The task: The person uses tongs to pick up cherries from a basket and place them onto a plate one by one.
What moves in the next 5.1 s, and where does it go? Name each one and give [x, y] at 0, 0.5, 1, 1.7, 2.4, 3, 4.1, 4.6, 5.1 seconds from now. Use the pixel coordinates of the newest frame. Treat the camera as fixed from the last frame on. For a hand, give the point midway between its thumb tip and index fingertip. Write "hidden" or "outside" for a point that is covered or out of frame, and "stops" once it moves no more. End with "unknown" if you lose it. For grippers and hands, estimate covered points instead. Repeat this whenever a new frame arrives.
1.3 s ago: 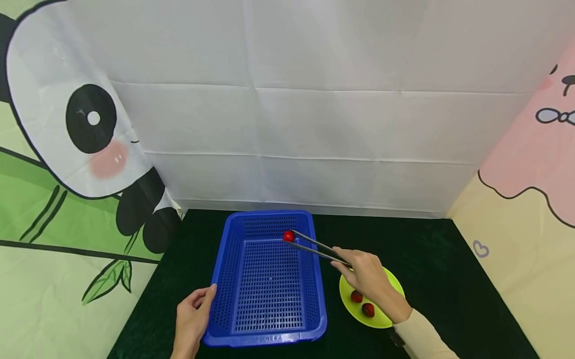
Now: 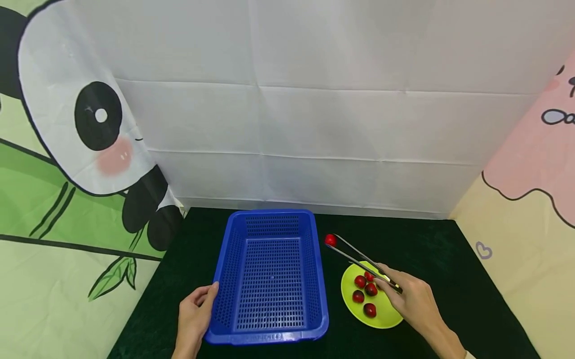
metal tongs: [365, 262] [383, 279] [401, 292] [417, 312] [419, 316] [427, 316] [438, 294] [442, 294] [443, 298]
red cherry: [331, 240] [349, 254] [365, 267] [380, 288] [381, 296] stops
right hand: [368, 273] [386, 288] [402, 302] [420, 323] [422, 327] [429, 326] [438, 304] [441, 304] [440, 310]

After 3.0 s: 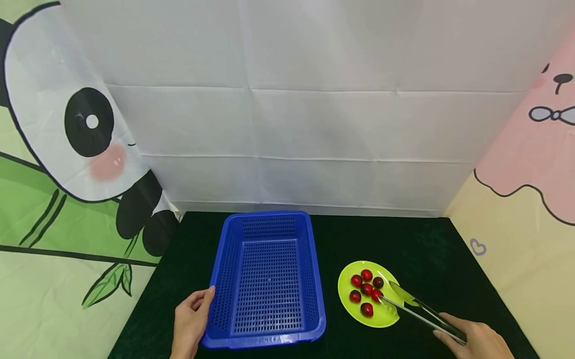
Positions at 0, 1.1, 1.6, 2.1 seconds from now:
metal tongs: [424, 313] [434, 291] [439, 291] [439, 295]
right hand: [426, 324] [434, 302] [437, 301] [436, 307]

